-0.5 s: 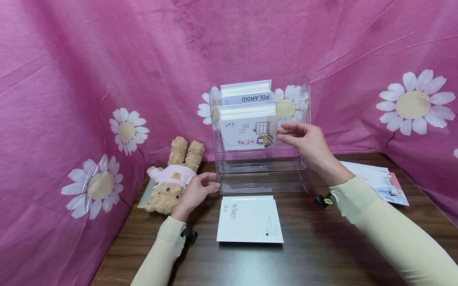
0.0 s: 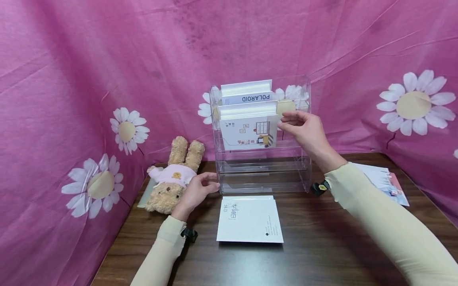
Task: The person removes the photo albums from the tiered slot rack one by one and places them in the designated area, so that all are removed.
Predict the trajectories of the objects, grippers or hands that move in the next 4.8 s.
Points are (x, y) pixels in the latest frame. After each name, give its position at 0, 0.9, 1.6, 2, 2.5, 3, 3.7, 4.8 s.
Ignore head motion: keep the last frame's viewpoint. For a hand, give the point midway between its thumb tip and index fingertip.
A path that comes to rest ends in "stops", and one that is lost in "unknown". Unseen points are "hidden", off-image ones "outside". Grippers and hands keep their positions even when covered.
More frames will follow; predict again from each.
right hand: (286, 118) (278, 110) (276, 113) (277, 113) (277, 114) (278, 115) (277, 116) (282, 109)

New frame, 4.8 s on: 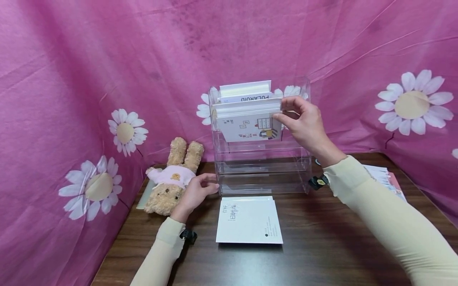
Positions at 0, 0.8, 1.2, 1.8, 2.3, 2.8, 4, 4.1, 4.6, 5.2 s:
white photo album with cartoon room illustration: (250, 123) (253, 128) (258, 132) (265, 143) (272, 150) (286, 158) (321, 195) (325, 198) (324, 213) (322, 225)
right hand: (281, 110) (287, 115) (293, 120) (301, 131) (308, 140) (327, 149) (368, 189) (372, 191) (371, 205) (367, 215)

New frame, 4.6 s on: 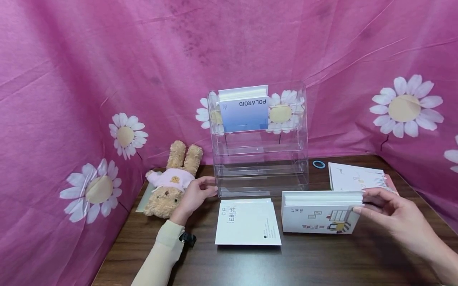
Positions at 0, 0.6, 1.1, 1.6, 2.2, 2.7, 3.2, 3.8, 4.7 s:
white photo album with cartoon room illustration: (321, 214) (320, 226) (319, 232) (320, 230) (319, 228) (318, 226) stops
right hand: (367, 205) (363, 216) (358, 216) (356, 214) (352, 211) (349, 206) (346, 205) stops

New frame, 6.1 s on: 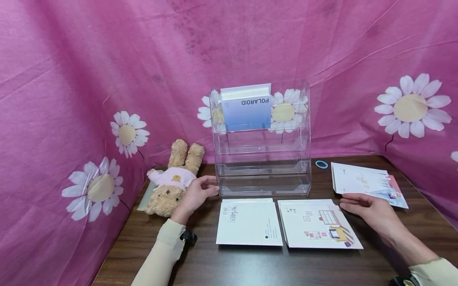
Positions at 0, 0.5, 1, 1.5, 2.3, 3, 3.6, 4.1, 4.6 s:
right hand: (349, 202) (347, 194) (345, 188) (328, 164) (298, 127) (279, 102) (276, 95) (272, 94) (271, 95)

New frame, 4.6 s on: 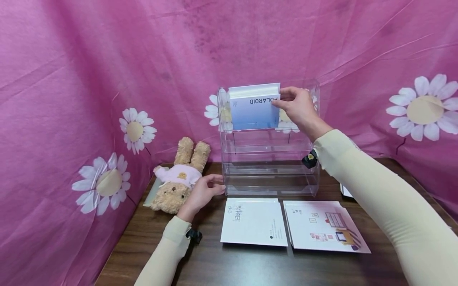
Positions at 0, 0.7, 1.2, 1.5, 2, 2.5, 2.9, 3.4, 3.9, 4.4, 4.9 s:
blue Polaroid photo album: (255, 109) (255, 108) (255, 103) (255, 103) (259, 103) (264, 105) (268, 108) (279, 115) (289, 125) (304, 136) hidden
right hand: (280, 94) (280, 94) (280, 90) (281, 90) (286, 90) (291, 93) (297, 96) (309, 103) (322, 115) (339, 129) unknown

